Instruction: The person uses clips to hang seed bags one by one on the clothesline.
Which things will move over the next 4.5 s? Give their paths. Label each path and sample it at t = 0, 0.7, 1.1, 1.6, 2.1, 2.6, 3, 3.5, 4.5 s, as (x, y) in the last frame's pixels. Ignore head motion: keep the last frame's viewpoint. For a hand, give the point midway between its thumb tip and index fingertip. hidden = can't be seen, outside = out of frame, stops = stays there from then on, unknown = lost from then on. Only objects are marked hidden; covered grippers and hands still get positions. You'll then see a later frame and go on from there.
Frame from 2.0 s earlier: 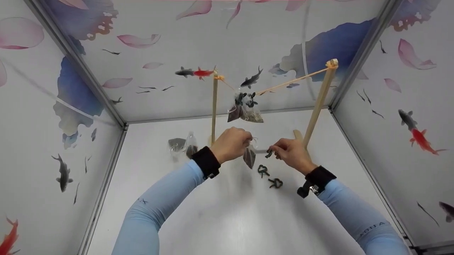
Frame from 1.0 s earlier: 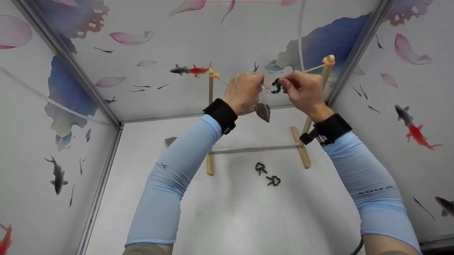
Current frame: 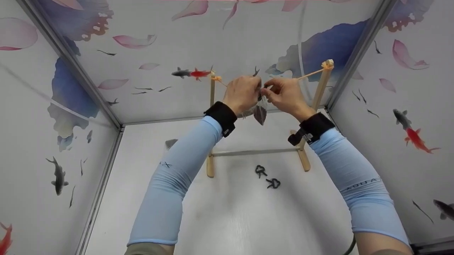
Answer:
left hand: (262, 91) (257, 91) (237, 94) (205, 109) (182, 132) (179, 158) (183, 169) (190, 174) (200, 177)
right hand: (266, 90) (276, 96) (279, 103) (286, 112) (291, 127) (293, 145) (289, 155) (283, 167) (277, 183)

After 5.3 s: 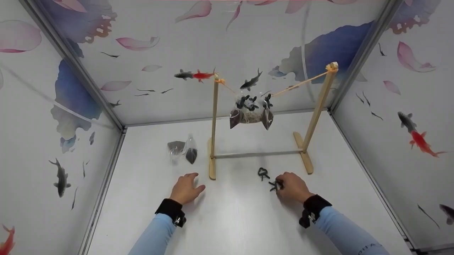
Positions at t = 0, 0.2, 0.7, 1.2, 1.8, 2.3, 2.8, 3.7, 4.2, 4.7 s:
dark green clip: (276, 186) (276, 186) (275, 187) (274, 187) (273, 188) (274, 187) (259, 182) (230, 173) (236, 163) (247, 154)
left hand: (205, 181) (206, 181) (207, 182) (210, 185) (249, 189) (277, 198) (260, 197) (237, 174) (243, 159) (250, 148)
right hand: (280, 188) (280, 187) (280, 189) (278, 189) (278, 183) (285, 182) (284, 183) (284, 171) (275, 160) (262, 153)

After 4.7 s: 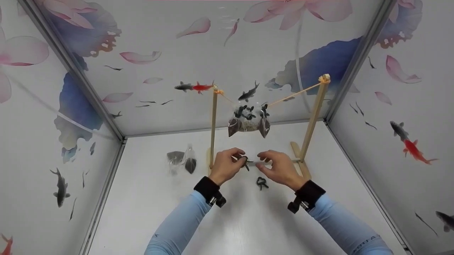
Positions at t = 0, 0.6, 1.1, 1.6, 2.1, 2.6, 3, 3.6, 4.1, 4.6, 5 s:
clear bag of dark seeds: (190, 161) (190, 161) (190, 161) (193, 164) (196, 167) (198, 170) (204, 170) (253, 162) (282, 139) (277, 120) (278, 122)
dark green clip: (245, 162) (246, 157) (249, 158) (257, 165) (258, 167) (260, 162) (269, 149) (285, 122) (294, 103) (290, 97) (283, 103)
left hand: (249, 157) (249, 153) (231, 155) (205, 146) (199, 158) (198, 158) (208, 157) (254, 146) (285, 120) (278, 102) (278, 101)
right hand: (260, 161) (254, 160) (257, 161) (267, 167) (267, 169) (270, 161) (280, 148) (296, 123) (308, 101) (307, 96) (297, 102)

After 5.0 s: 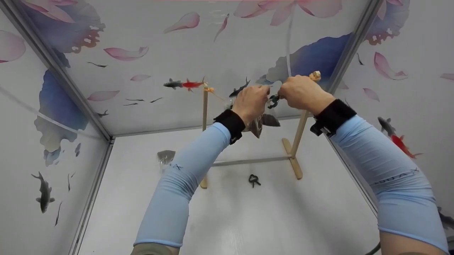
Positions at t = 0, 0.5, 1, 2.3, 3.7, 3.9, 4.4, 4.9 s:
dark green clip: (274, 101) (269, 102) (268, 108) stops
left hand: (269, 98) (267, 100) (266, 104) (195, 131) (200, 176) (201, 179) (205, 184) (208, 186)
right hand: (289, 100) (280, 104) (274, 106) (285, 132) (267, 164) (265, 167) (262, 172) (261, 173)

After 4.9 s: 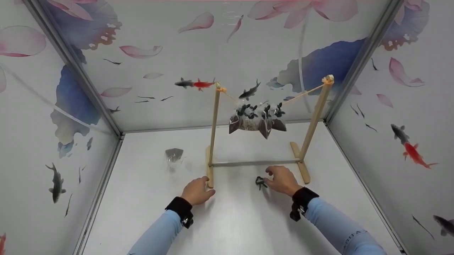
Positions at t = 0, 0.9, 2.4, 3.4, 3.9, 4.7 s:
dark green clip: (260, 183) (260, 183) (237, 187) (242, 164) (247, 165) (256, 176)
left hand: (215, 186) (254, 188) (243, 189) (247, 164) (228, 161) (188, 170)
right hand: (268, 176) (273, 175) (271, 177) (250, 166) (257, 169) (268, 179)

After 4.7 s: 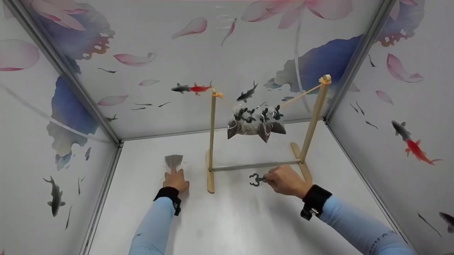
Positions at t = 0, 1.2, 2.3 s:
clear bag of grey seeds: (174, 162) (204, 156) (224, 120)
dark green clip: (257, 180) (253, 141) (238, 101)
left hand: (188, 176) (208, 144) (228, 101)
right hand: (269, 182) (270, 144) (251, 102)

